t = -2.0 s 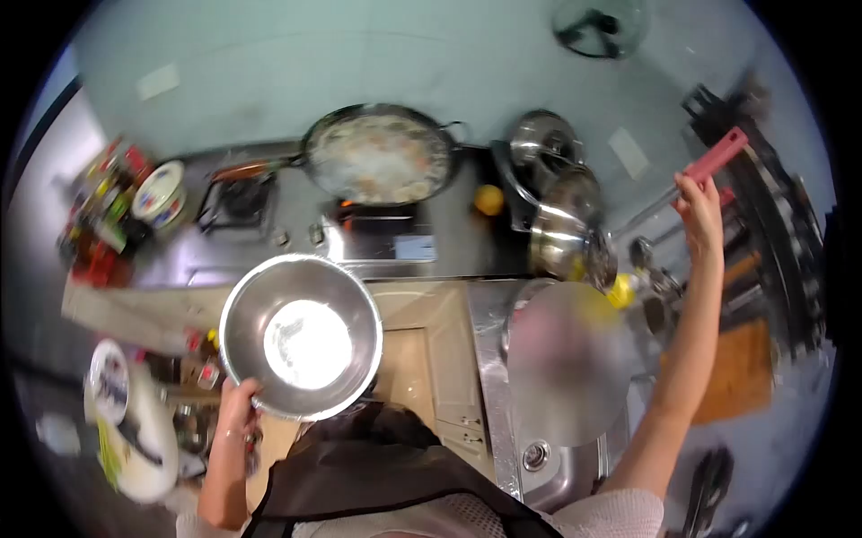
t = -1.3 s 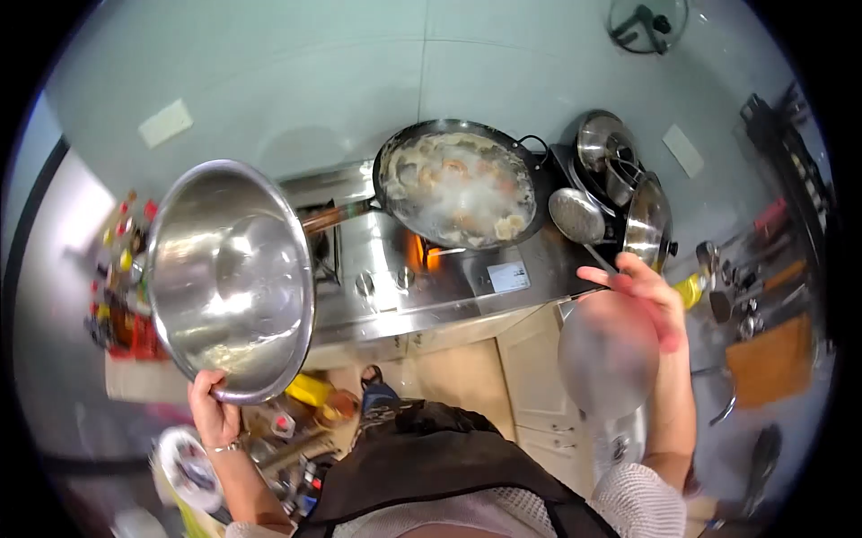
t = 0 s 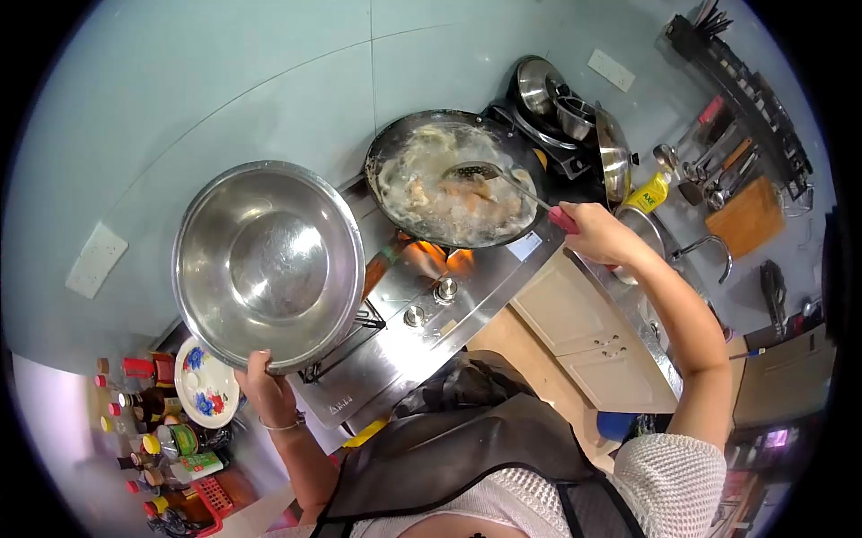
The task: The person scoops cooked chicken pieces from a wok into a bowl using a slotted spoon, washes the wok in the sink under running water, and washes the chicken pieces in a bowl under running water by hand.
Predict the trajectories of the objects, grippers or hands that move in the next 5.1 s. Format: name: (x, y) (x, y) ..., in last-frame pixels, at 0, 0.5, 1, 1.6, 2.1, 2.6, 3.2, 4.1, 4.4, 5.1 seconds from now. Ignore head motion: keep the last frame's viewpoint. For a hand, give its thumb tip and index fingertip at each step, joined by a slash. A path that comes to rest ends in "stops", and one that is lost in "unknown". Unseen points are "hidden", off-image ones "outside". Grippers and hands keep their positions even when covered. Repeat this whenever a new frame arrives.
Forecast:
stainless steel bowl: (268, 266) (268, 256) (261, 265) (275, 260) (272, 264) (286, 256) (310, 207) (422, 124) (450, 148) (290, 218)
slotted spoon with red handle: (521, 190) (458, 209) (475, 155) (538, 168) (530, 186) (499, 203) (501, 200) (554, 115) (529, 108) (512, 185)
cooked chicken pieces: (458, 195) (458, 195) (458, 195) (458, 195) (458, 195) (429, 204) (420, 187) (466, 78) (420, 170) (299, 229)
left hand: (264, 353)/(251, 334) (264, 342)/(250, 328) (262, 351)/(244, 334) (267, 346)/(254, 329) (266, 350)/(250, 334) (277, 342)/(264, 327) (276, 283)/(275, 280) (391, 149)/(358, 135) (396, 153)/(376, 157) (229, 272)/(219, 260)
right hand: (571, 233)/(557, 215) (494, 251)/(483, 231) (519, 186)/(506, 165) (572, 197)/(570, 192) (552, 212)/(550, 219) (520, 214)/(523, 223) (534, 202)/(523, 212) (593, 132)/(592, 146) (579, 156)/(572, 142) (528, 199)/(531, 211)

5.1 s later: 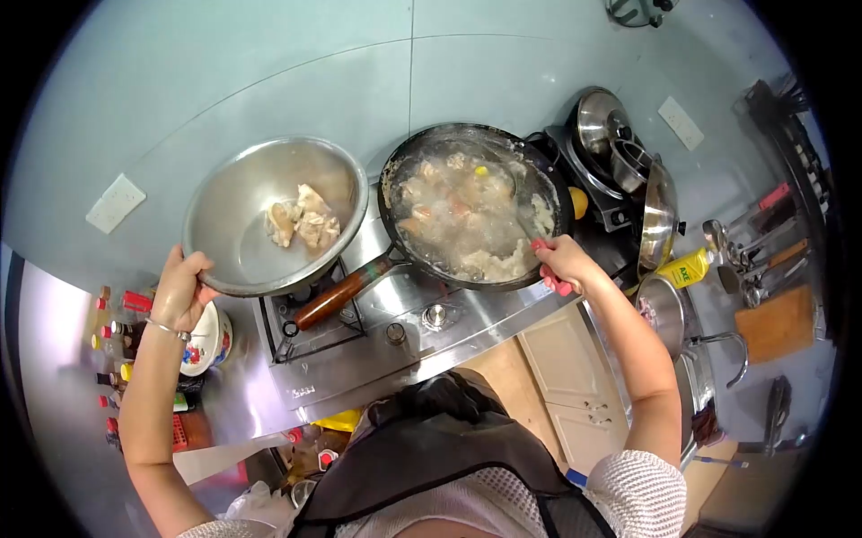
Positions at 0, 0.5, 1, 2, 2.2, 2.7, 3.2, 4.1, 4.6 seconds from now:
stainless steel bowl: (276, 215) (298, 217) (321, 192) (428, 172) (341, 177) (262, 242) (290, 237) (422, 173) (362, 180)
slotted spoon with red handle: (527, 229) (491, 255) (501, 224) (560, 120) (555, 185) (508, 228) (479, 225) (553, 183) (563, 221)
cooked chicken pieces: (302, 219) (321, 223) (334, 199) (428, 178) (346, 179) (278, 240) (309, 234) (437, 175) (360, 193)
left hand: (207, 257)/(204, 242) (222, 261)/(220, 243) (247, 232)/(241, 217) (359, 185)/(342, 169) (266, 216)/(253, 196) (196, 298)/(190, 272) (215, 292)/(211, 261) (362, 188)/(340, 159) (276, 216)/(264, 189)
right hand: (540, 249)/(540, 262) (518, 270)/(514, 279) (530, 242)/(524, 248) (606, 213)/(613, 172) (577, 213)/(576, 197) (532, 245)/(529, 253) (505, 240)/(501, 249) (604, 227)/(583, 224) (583, 253)/(586, 245)

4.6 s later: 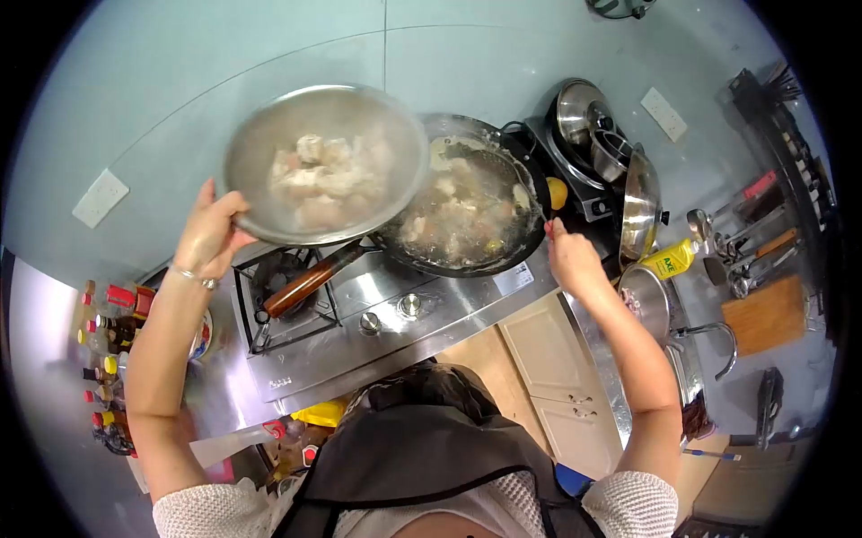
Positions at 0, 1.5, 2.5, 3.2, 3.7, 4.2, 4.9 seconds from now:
stainless steel bowl: (326, 164) (288, 190) (601, 318) (580, 249) stops
slotted spoon with red handle: (536, 206) (478, 186) (657, 317) (508, 164) (479, 234) (437, 231) (519, 234)
cooked chicken pieces: (327, 179) (295, 201) (597, 328) (575, 254) stops
left hand: (244, 201)/(235, 177) (224, 220)/(214, 197) (563, 332)/(555, 306) (472, 346)/(470, 343) (413, 305)/(412, 299) (424, 318)/(408, 305) (363, 367)/(368, 375)
right hand: (557, 238)/(560, 230) (526, 202)/(516, 215) (667, 382)/(673, 361) (534, 203)/(534, 180) (502, 251)/(496, 255) (463, 246)/(457, 252) (561, 255)/(543, 254)

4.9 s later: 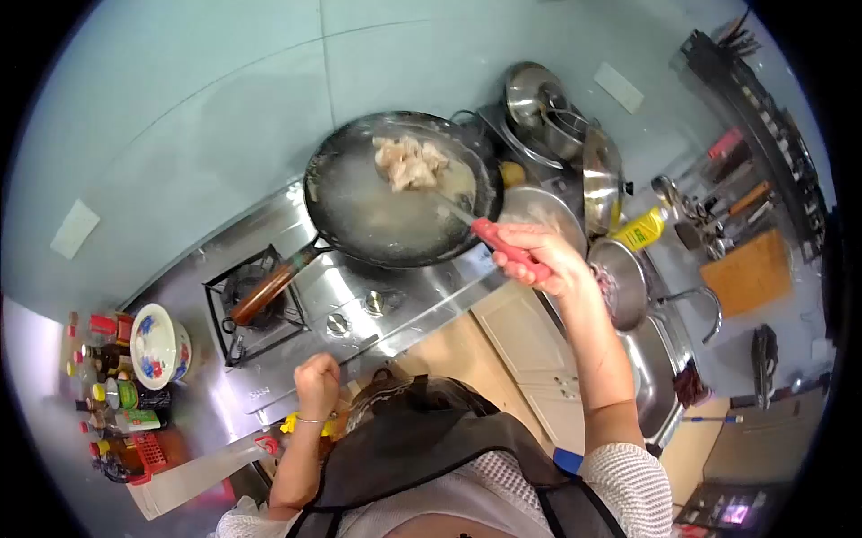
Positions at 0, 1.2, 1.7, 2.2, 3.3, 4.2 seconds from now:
slotted spoon with red handle: (462, 215) (480, 210) (447, 246) (436, 246) (584, 254) (446, 214)
left hand: (328, 366)/(333, 373) (318, 389)/(319, 382) (317, 392)/(319, 386) (322, 394)/(324, 388) (370, 356)/(375, 350) (325, 384)/(326, 379)
right hand: (507, 231)/(490, 232) (480, 228)/(477, 233) (464, 257)/(452, 258) (458, 261)/(446, 259) (608, 296)/(605, 277) (449, 218)/(441, 217)

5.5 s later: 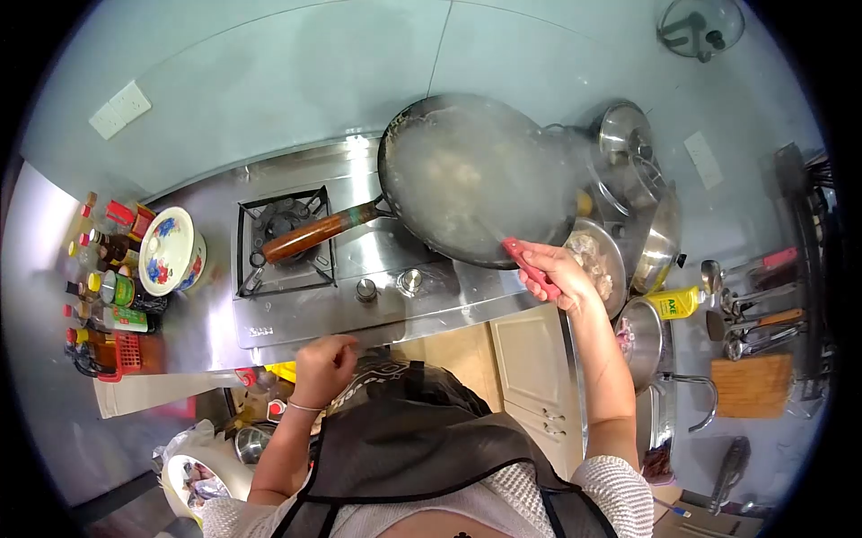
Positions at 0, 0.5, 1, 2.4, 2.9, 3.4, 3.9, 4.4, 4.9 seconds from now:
slotted spoon with red handle: (496, 234) (509, 237) (614, 276) (599, 317) stops
black wok with wooden handle: (475, 182) (475, 182) (475, 182) (427, 160) (448, 178) (461, 200) (464, 197) (573, 227) (612, 463)
dark maroon cloth: hidden hidden (641, 488) hidden (711, 289) (574, 127) (582, 137) (735, 294) (676, 527)
left hand: (346, 350)/(351, 344) (365, 335)/(371, 329) (400, 320)/(410, 318) (286, 248)/(279, 212) (305, 244)/(297, 229) (304, 244)/(301, 234) (279, 194)/(283, 182) (387, 31)/(408, 23) (635, 367)/(643, 368)
right hand: (527, 253)/(515, 244) (556, 271)/(539, 259) (650, 334)/(635, 311) (602, 501)/(606, 506) (696, 307)/(700, 293) (569, 134)/(568, 130) (592, 144)/(590, 147) (744, 276)/(739, 275) (693, 524)/(692, 522)

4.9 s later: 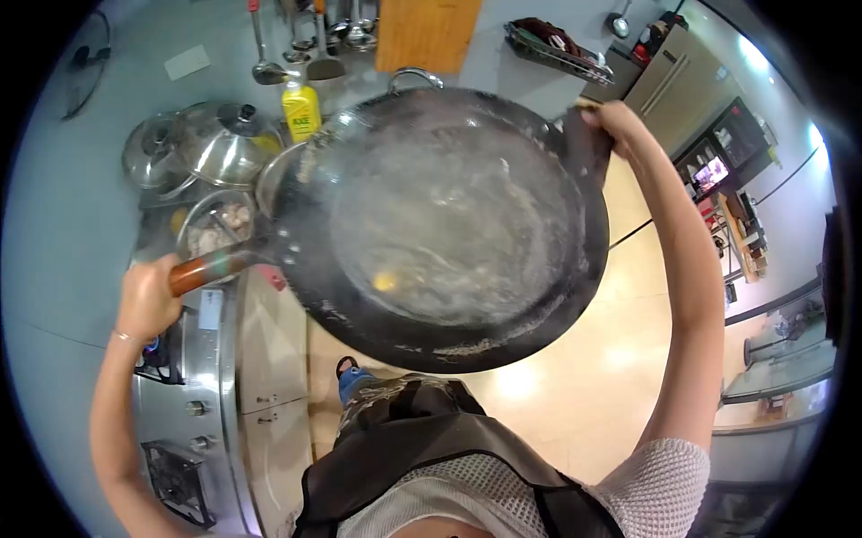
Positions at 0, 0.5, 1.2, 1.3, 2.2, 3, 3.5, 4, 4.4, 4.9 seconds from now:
black wok with wooden handle: (439, 229) (524, 245) (523, 220) (523, 219) (510, 196) (480, 173) (437, 175) (444, 164) (474, 172) (479, 178)
dark maroon cloth: (585, 137) (599, 220) (578, 201) (576, 197) (544, 143) (418, 75) (378, 113) (378, 113) hidden hidden
left hand: (171, 286)/(174, 274) (353, 256)/(354, 250) (378, 239)/(373, 237) (378, 244)/(374, 242) (391, 282)/(389, 278) (411, 286)/(407, 287) (410, 291)/(407, 293) (411, 288)/(408, 290) (418, 290)/(411, 290) (441, 286)/(439, 291)
right hand: (580, 110)/(579, 111) (601, 201)/(600, 204) (578, 183)/(578, 186) (575, 180)/(575, 183) (533, 136)/(532, 140) (424, 78)/(420, 76) (354, 134)/(354, 132) (399, 113)/(398, 115) (382, 150)/(383, 151) (437, 128)/(435, 131)

